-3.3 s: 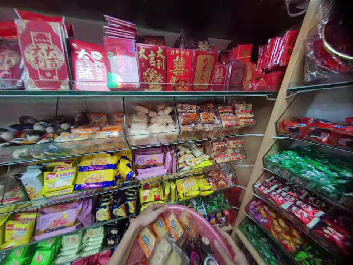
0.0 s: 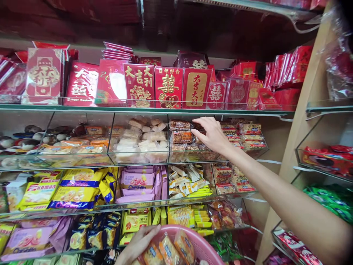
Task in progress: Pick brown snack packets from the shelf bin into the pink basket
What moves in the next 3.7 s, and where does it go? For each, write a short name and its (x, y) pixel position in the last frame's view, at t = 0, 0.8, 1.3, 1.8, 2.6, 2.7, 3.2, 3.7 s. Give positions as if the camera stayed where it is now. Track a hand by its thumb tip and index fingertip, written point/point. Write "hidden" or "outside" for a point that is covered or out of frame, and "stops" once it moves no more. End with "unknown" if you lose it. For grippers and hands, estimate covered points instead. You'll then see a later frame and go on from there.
pink plastic basket: (174, 250) (178, 249) (178, 252) (178, 254) (173, 259) (172, 259) (174, 257) (170, 254)
right hand: (194, 130)/(191, 123) (206, 142)/(204, 129) (208, 141)/(205, 130) (207, 140)/(203, 130) (207, 143)/(202, 130) (207, 142)/(203, 130) (206, 143)/(201, 131) (178, 133)/(180, 118)

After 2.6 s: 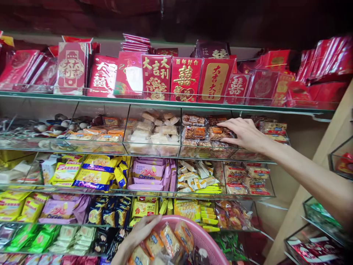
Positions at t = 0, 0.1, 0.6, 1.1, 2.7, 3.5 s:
pink plastic basket: (178, 245) (177, 245) (178, 243) (175, 240) (174, 240) outside
bunch of brown snack packets: (194, 132) (194, 132) (194, 132) (194, 130) (196, 127) (197, 191)
left hand: (162, 215)/(164, 219) (161, 215)/(161, 217) (162, 215)/(163, 217) (159, 218)/(160, 220) (159, 213)/(159, 216) (159, 212)/(159, 213)
right hand: (220, 138)/(216, 126) (221, 138)/(216, 125) (219, 139)/(214, 126) (191, 126)/(193, 111) (193, 135)/(196, 116) (195, 203)/(195, 177)

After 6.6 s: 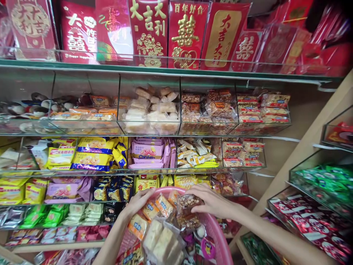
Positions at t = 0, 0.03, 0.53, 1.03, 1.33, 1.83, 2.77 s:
pink plastic basket: (174, 234) (174, 234) (170, 226) (173, 214) (173, 214) (176, 212) (178, 210)
bunch of brown snack packets: (188, 211) (188, 211) (184, 218) (187, 212) stops
right hand: (192, 212)/(184, 195) (191, 213)/(183, 195) (183, 217)/(178, 206) (195, 233)/(182, 201) (198, 230)/(186, 199) (218, 167)/(213, 146) (219, 113)/(219, 100)

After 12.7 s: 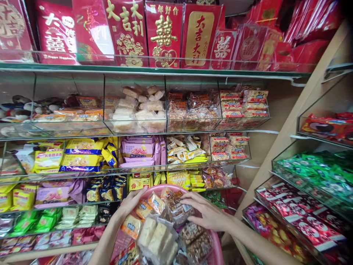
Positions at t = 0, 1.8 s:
pink plastic basket: (165, 232) (169, 209)
right hand: (192, 219)/(180, 204) (207, 107)/(202, 95)

